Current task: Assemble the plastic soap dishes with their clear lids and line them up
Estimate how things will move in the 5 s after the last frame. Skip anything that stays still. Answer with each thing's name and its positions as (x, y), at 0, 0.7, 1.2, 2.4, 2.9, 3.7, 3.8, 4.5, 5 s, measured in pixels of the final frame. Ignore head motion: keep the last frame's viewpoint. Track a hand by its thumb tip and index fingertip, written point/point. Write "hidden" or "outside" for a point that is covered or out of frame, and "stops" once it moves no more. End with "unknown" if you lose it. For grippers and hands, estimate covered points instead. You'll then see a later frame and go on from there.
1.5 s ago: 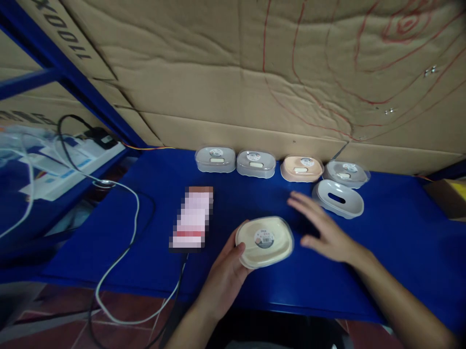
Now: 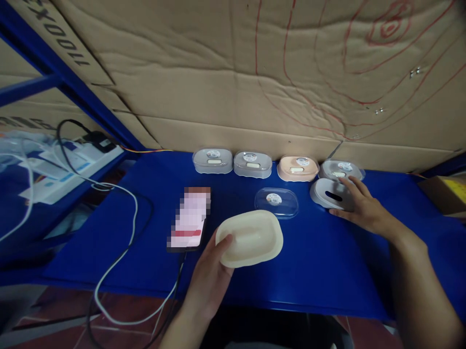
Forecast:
cream soap dish base: (249, 238) (244, 236) (251, 231) (263, 246) (263, 245) (260, 247) (258, 248) (257, 250) (255, 251)
clear lid with sticker: (276, 203) (276, 203) (276, 203) (276, 203) (276, 203) (276, 203) (270, 202) (253, 243) (251, 245)
grey slotted soap tray: (333, 196) (301, 214) (273, 250) (265, 251) (264, 252) (257, 248) (255, 250) stops
left hand: (234, 232)/(233, 221) (225, 230)/(223, 223) (240, 234)/(252, 233) (248, 245)/(256, 229) (240, 238)/(258, 228) (248, 248)/(253, 231) (246, 247)/(251, 233) (231, 235)/(254, 235) (235, 238)/(249, 235)
right hand: (331, 208)/(339, 179) (301, 235)/(307, 194) (279, 273)/(271, 225) (276, 282)/(270, 227) (276, 284)/(269, 233) (289, 238)/(285, 201) (286, 225)/(284, 197) (277, 275)/(263, 235) (271, 276)/(259, 238)

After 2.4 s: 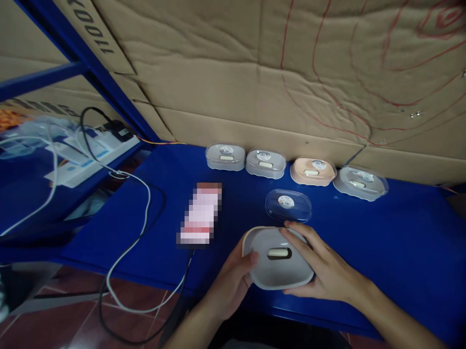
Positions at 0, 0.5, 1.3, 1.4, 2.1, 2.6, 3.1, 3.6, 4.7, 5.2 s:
cream soap dish base: (277, 252) (277, 252) (272, 252) (270, 253) (269, 255) (266, 256) (302, 217) hidden (322, 201) (322, 201)
clear lid with sticker: (288, 206) (288, 206) (288, 206) (287, 206) (273, 249) (267, 251) (302, 212) (325, 197) stops
grey slotted soap tray: (279, 258) (279, 259) (272, 255) (269, 256) (269, 258) (266, 258) (302, 220) (324, 203) stops
cream soap dish base: (265, 165) (265, 165) (265, 165) (265, 165) (265, 165) (265, 165) (265, 165) (265, 165) (278, 259) (269, 269)
clear lid with sticker: (265, 160) (265, 160) (265, 160) (265, 160) (265, 160) (265, 160) (265, 160) (265, 160) (269, 199) (268, 196)
grey slotted soap tray: (265, 166) (265, 166) (265, 166) (265, 166) (265, 166) (265, 166) (265, 166) (265, 166) (280, 262) (282, 239)
left hand: (260, 249)/(267, 231) (252, 241)/(270, 231) (259, 251)/(263, 233) (256, 250)/(261, 235) (242, 236)/(264, 237) (245, 239)/(258, 237) (243, 237)/(252, 222) (249, 246)/(258, 233) (268, 287)/(265, 236) (265, 284)/(252, 231)
right hand: (284, 289)/(282, 231) (285, 291)/(283, 239) (302, 245)/(300, 205) (297, 230)/(297, 201) (286, 282)/(275, 239) (280, 282)/(270, 242) (309, 241)/(303, 212) (268, 179)/(269, 156) (280, 229)/(269, 209) (285, 273)/(277, 242)

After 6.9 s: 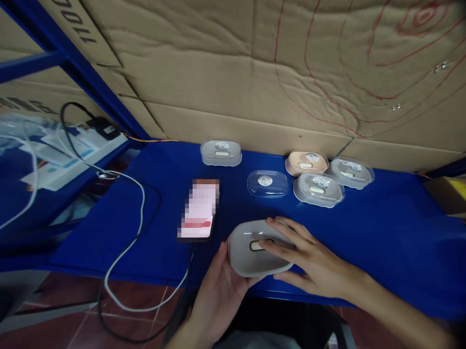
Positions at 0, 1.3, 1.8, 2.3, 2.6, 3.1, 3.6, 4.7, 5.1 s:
cream soap dish base: (259, 246) (263, 238) (261, 240) (258, 239) (262, 214) (264, 196) (261, 181) hidden hidden
clear lid with sticker: (267, 183) (266, 196) (260, 234) (259, 235) (263, 211) (265, 192) (262, 177) (241, 153) (241, 153)
grey slotted soap tray: (261, 248) (263, 241) (261, 242) (258, 242) (262, 216) (265, 198) (261, 182) (242, 158) (242, 158)
left hand: (225, 238)/(246, 228) (238, 233)/(249, 223) (231, 229)/(251, 224) (230, 228)/(251, 223) (225, 231)/(235, 213) (241, 243)/(244, 222) (246, 252)/(252, 236) (255, 261)/(264, 252) (253, 260)/(263, 250)
right hand: (277, 275)/(258, 243) (266, 211)/(261, 189) (266, 263)/(256, 222) (264, 268)/(254, 229) (264, 236)/(258, 203) (299, 205)/(304, 170) (276, 196)/(269, 182) (224, 166)/(213, 143) (215, 160)/(214, 142)

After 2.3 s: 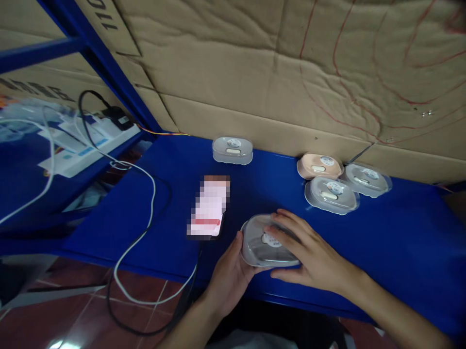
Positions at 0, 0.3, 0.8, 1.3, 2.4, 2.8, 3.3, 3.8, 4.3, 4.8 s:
cream soap dish base: (329, 196) (329, 196) (329, 196) (329, 196) (329, 196) (329, 196) (329, 196) (310, 194) (288, 180) (288, 180)
clear lid with sticker: (332, 191) (332, 191) (332, 191) (332, 191) (332, 191) (332, 191) (332, 191) (314, 189) (289, 175) (289, 175)
grey slotted soap tray: (331, 197) (331, 197) (331, 197) (331, 197) (331, 197) (331, 197) (331, 197) (313, 196) (289, 181) (289, 181)
cream soap dish base: (269, 242) (274, 217) (277, 198) (275, 182) hidden hidden (258, 157) stops
clear lid with sticker: (271, 238) (274, 213) (277, 194) (275, 178) (257, 152) stops
grey slotted soap tray: (270, 245) (274, 219) (278, 200) (275, 183) (257, 158) stops
cream soap dish base: (233, 151) (233, 151) (233, 151) (233, 151) (233, 151) (228, 151) (285, 255) (281, 253) (278, 249) (280, 262)
clear lid with sticker: (232, 147) (232, 147) (232, 147) (232, 147) (232, 147) (226, 146) (290, 255) (287, 254) (283, 250) (290, 214)
grey slotted soap tray: (232, 152) (232, 152) (232, 152) (232, 152) (232, 152) (224, 151) (288, 259) (285, 258) (282, 253) (281, 266)
left hand: (241, 229)/(262, 225) (236, 231)/(244, 213) (252, 245)/(255, 223) (257, 254)/(262, 238) (267, 265)/(275, 256) (264, 264)/(274, 254) (275, 286)/(250, 223) (270, 280)/(259, 232) (267, 274)/(258, 228) (262, 290)/(253, 234)
right hand: (273, 273)/(266, 232) (274, 239)/(270, 205) (312, 210)/(320, 174) (287, 199)/(281, 184) (235, 164)/(226, 139) (227, 157)/(227, 139) (298, 301)/(289, 239) (318, 216)/(317, 196) (295, 241)/(287, 202) (290, 233)/(285, 201)

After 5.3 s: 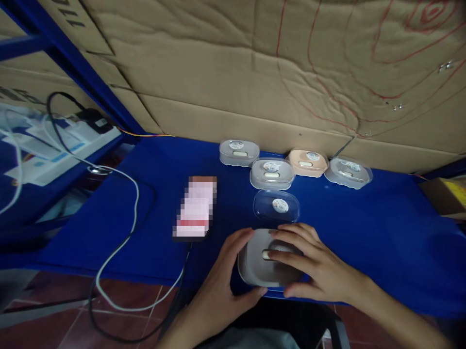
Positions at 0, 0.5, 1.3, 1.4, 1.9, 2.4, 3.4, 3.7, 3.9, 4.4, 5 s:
cream soap dish base: (268, 255) (265, 278) (243, 272) (241, 269) (246, 260) (242, 256) (262, 260) (257, 254) (259, 253) (260, 247) (260, 241)
grey slotted soap tray: (269, 258) (283, 253) (291, 245) (294, 246) (312, 247) (310, 248) (262, 266) (257, 258) (259, 258) (261, 250) (262, 244)
left hand: (257, 284)/(252, 233) (257, 286)/(254, 238) (225, 285)/(210, 245) (226, 281)/(211, 245) (231, 274)/(229, 243) (223, 270)/(222, 235) (224, 262)/(238, 241) (230, 259)/(235, 237) (231, 260)/(237, 237) (234, 247)/(241, 239) (233, 231)/(248, 228)
right hand: (285, 297)/(269, 256) (291, 281)/(283, 260) (295, 269)/(289, 249) (300, 268)/(292, 250) (302, 231)/(294, 216) (318, 274)/(310, 228) (271, 299)/(261, 239) (266, 301)/(256, 235) (267, 291)/(258, 237) (270, 289)/(264, 227) (286, 290)/(274, 236)

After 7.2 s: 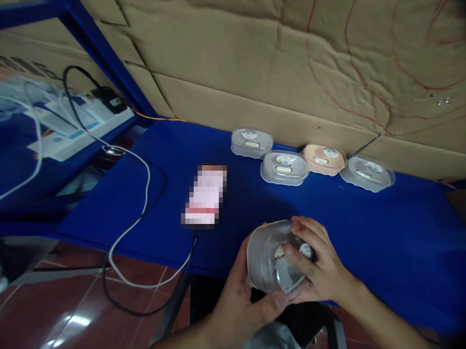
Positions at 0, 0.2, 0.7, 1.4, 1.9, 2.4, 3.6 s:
cream soap dish base: (278, 253) (275, 243) (273, 205) (270, 193) (282, 182) stops
clear lid with sticker: (282, 257) (278, 245) (275, 202) (273, 190) (285, 179) stops
grey slotted soap tray: (274, 259) (275, 249) (274, 207) (272, 196) (284, 185) stops
peach soap dish: (323, 161) (323, 161) (323, 161) (323, 161) (330, 223) (300, 243) (276, 264)
clear lid with sticker: (325, 156) (325, 156) (325, 156) (325, 156) (331, 218) (302, 239) (293, 211)
left hand: (284, 296)/(268, 229) (263, 255)/(256, 219) (246, 242)/(235, 213) (277, 253)/(293, 231) (287, 222)/(299, 200) (284, 269)/(271, 217) (241, 281)/(257, 241)
right hand: (278, 303)/(277, 248) (278, 279)/(280, 240) (276, 227)/(271, 200) (321, 175)/(325, 154) (329, 241)/(331, 218) (295, 268)/(300, 226) (297, 229)/(292, 203)

